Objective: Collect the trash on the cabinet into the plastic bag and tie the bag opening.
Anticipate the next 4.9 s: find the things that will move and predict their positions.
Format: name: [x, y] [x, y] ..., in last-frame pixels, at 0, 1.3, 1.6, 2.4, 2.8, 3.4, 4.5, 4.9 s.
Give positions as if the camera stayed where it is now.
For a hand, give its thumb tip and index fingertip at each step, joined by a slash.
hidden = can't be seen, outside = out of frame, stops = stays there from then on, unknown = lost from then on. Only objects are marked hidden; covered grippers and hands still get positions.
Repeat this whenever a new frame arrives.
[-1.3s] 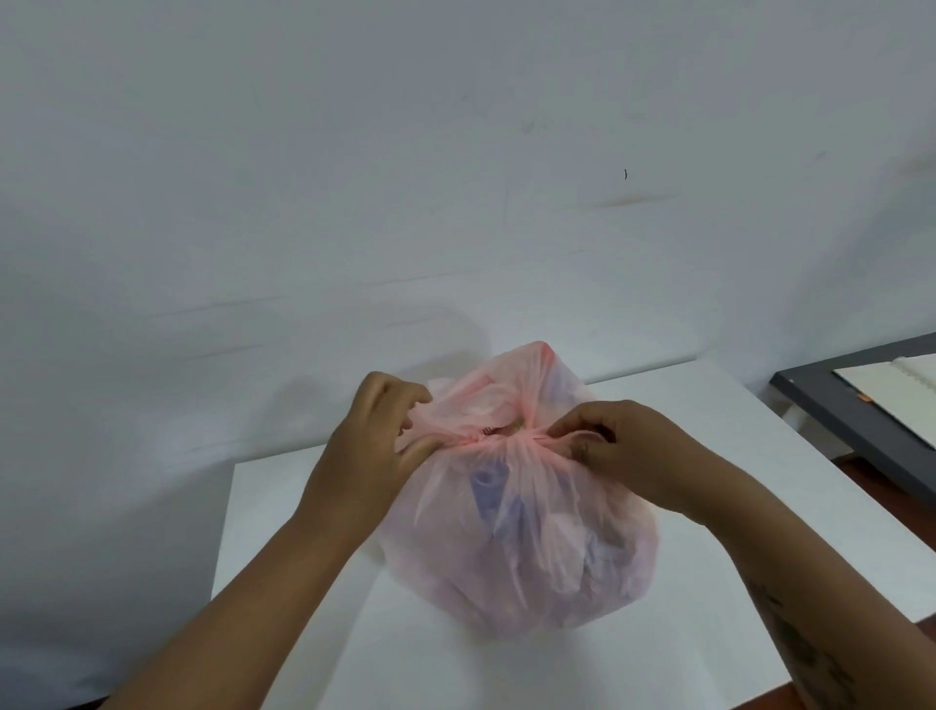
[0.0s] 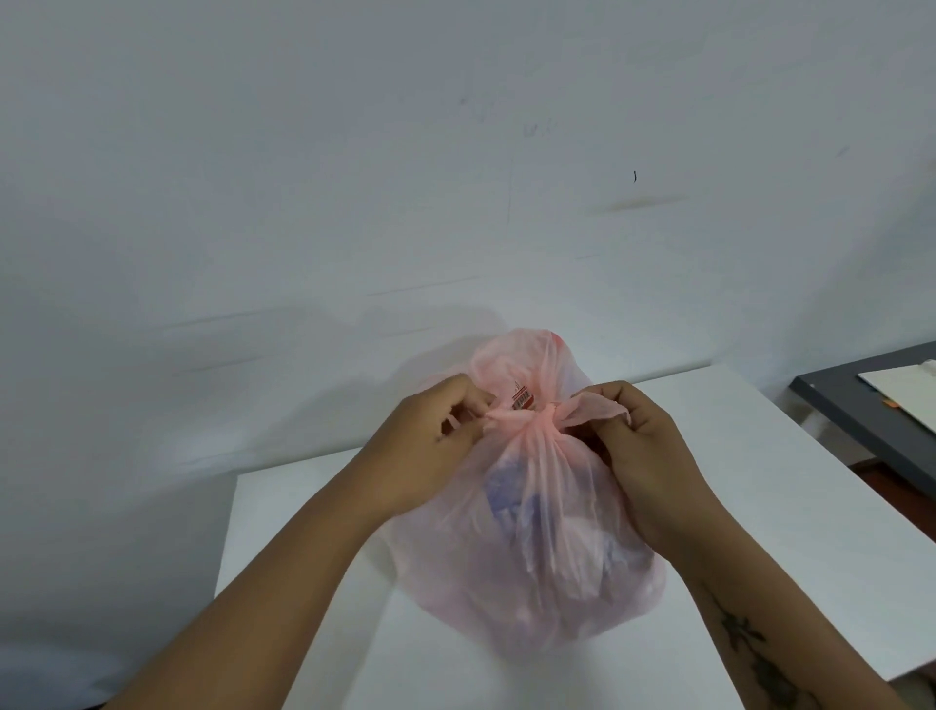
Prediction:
pink plastic trash bag: [526, 509] [513, 484] [519, 485] [571, 482] [569, 492] [567, 511] [555, 504] [554, 504]
left hand: [489, 418]/[486, 422] [387, 308]/[384, 337] [499, 424]/[424, 331] [433, 396]/[419, 365] [385, 380]/[407, 368] [470, 370]/[494, 361] [480, 356]/[483, 394] [470, 350]/[465, 390]
right hand: [582, 409]/[568, 414] [586, 377]/[578, 388] [481, 469]/[458, 466] [593, 342]/[577, 350] [604, 301]/[603, 309] [548, 357]/[522, 355] [511, 371]/[520, 376] [523, 428]/[530, 449]

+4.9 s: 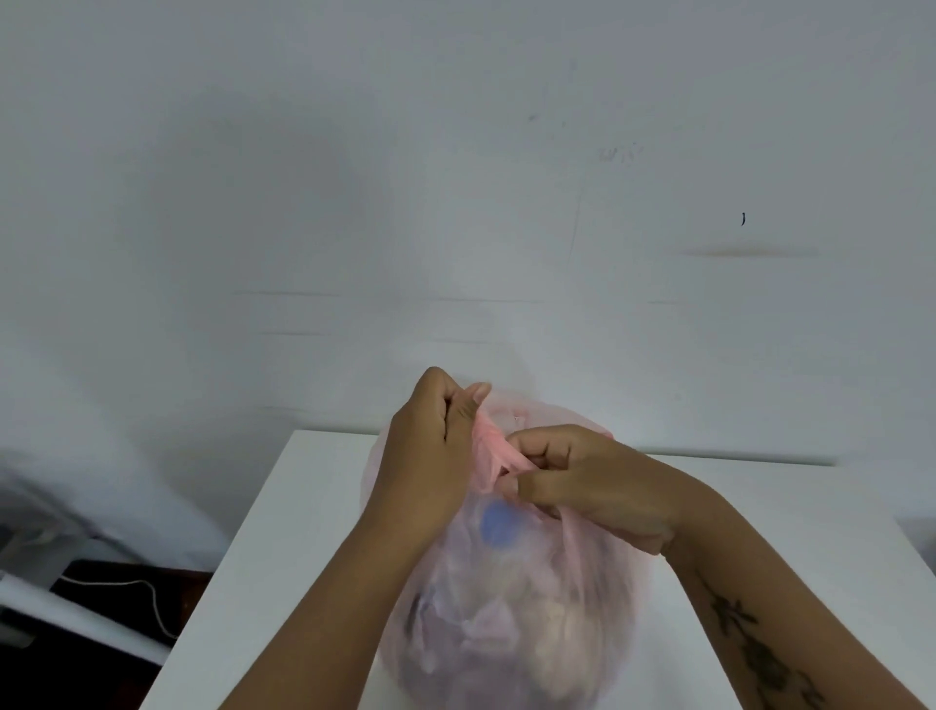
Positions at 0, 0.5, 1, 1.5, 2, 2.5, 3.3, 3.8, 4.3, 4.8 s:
pink plastic trash bag: [509, 568] [513, 563] [505, 557] [499, 544] [507, 543] [514, 568] [194, 643] outside [143, 668] [211, 598]
left hand: [476, 378]/[459, 416] [497, 384]/[486, 425] [482, 419]/[492, 420] [436, 390]/[445, 386] [398, 426]/[409, 423] [434, 437]/[438, 410] [123, 557]/[106, 531] outside [114, 637]/[135, 643] [174, 608]/[184, 610]
right hand: [504, 475]/[501, 501] [500, 472]/[481, 454] [555, 401]/[547, 425] [549, 386]/[538, 413] [560, 416]/[560, 421] [467, 481]/[461, 477] [157, 523]/[187, 521] outside [169, 606]/[166, 609] [197, 594]/[211, 591]

